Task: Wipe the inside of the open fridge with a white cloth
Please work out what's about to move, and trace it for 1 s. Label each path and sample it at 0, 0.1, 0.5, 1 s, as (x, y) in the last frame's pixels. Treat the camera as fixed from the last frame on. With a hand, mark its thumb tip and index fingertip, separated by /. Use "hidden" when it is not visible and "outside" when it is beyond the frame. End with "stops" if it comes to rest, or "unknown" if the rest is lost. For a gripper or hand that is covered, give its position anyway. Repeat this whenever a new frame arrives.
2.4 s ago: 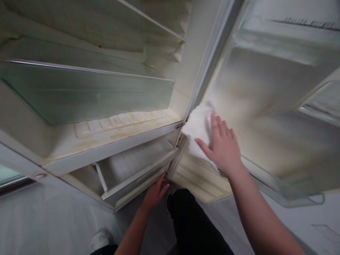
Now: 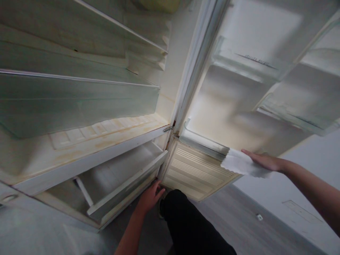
white cloth: (243, 164) (243, 165) (231, 163) (198, 145)
right hand: (244, 151)/(239, 159) (243, 151)/(241, 160) (220, 152)/(224, 152) (177, 138)/(180, 126)

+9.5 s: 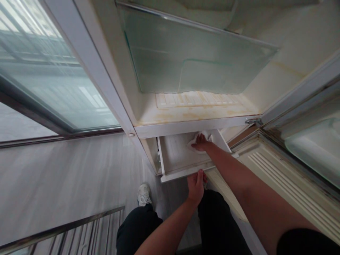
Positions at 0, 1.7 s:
white cloth: (199, 142) (210, 140)
right hand: (191, 146)/(192, 138) (210, 136)/(208, 135)

